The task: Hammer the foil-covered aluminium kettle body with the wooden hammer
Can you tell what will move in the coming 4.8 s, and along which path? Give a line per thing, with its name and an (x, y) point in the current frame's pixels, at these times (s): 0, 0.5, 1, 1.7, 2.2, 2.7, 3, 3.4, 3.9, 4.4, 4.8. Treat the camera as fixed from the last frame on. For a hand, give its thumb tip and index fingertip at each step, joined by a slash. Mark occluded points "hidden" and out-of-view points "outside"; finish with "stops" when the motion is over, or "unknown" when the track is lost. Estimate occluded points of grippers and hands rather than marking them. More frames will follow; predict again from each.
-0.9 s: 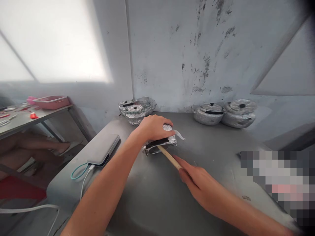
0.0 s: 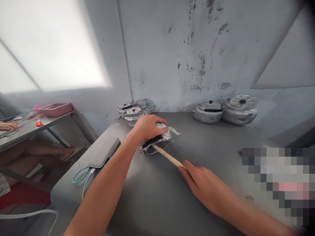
wooden hammer: (175, 162) (175, 160) (176, 158) (177, 157) (176, 159) (181, 155) (176, 160) (180, 155) (178, 158) stops
left hand: (167, 129)/(166, 126) (167, 128)/(166, 125) (166, 128)/(166, 125) (171, 129)/(166, 124) (173, 135)/(167, 125) stops
right hand: (181, 168)/(186, 179) (180, 165)/(186, 176) (181, 165)/(185, 173) (182, 164)/(186, 172) (182, 166)/(187, 177) (184, 162)/(190, 171) (182, 166)/(187, 177) (182, 161)/(188, 171) (181, 164)/(186, 174) (183, 164)/(188, 174) (180, 163)/(186, 174)

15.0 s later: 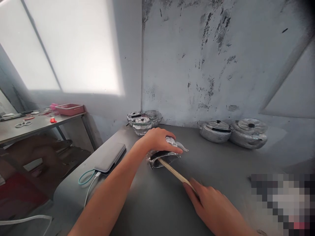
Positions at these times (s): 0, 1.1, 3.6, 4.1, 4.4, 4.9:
foil-covered aluminium kettle: (163, 148) (149, 157) (149, 154) (149, 154) (151, 153) (153, 152)
wooden hammer: (180, 178) (187, 176) (178, 173) stops
left hand: (183, 153)/(176, 141) (169, 155)/(159, 140) (167, 144)/(159, 145) (168, 145)/(159, 145) unknown
right hand: (187, 185)/(190, 196) (187, 178)/(200, 186) (184, 177)/(198, 193) (184, 177)/(198, 191) (184, 177)/(198, 194) (186, 177)/(199, 196)

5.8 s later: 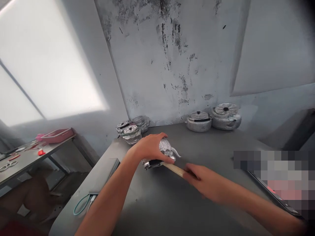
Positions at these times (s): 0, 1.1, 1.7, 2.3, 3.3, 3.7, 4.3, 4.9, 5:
foil-covered aluminium kettle: (158, 153) (151, 145) (153, 144) stops
wooden hammer: (180, 172) hidden (172, 167) stops
left hand: (175, 163)/(168, 137) (160, 149)/(157, 133) (160, 152)/(158, 132) (154, 149)/(156, 131) (157, 149)/(157, 131) stops

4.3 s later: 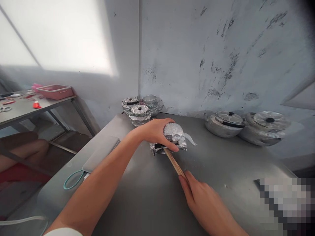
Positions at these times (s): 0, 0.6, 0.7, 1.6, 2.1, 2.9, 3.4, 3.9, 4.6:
foil-covered aluminium kettle: (169, 138) (168, 137) (168, 137) (169, 138) (170, 139) (172, 143) stops
wooden hammer: (179, 170) (180, 169) (180, 169) (182, 169) (186, 173) (189, 174) (190, 177) (189, 172) (188, 176)
left hand: (178, 151)/(176, 124) (177, 150)/(176, 124) (177, 150)/(176, 124) (177, 150)/(176, 124) (178, 153)/(179, 124) (180, 158)/(183, 128) (177, 157)/(182, 128) (177, 158)/(183, 129) (179, 160)/(185, 131)
right hand: (182, 178)/(184, 186) (183, 177)/(185, 185) (182, 178)/(184, 186) (183, 176)/(188, 186) (186, 177)/(189, 189) (192, 178)/(182, 165) (187, 179)/(189, 191) (191, 175)/(185, 177) (188, 179)/(184, 183)

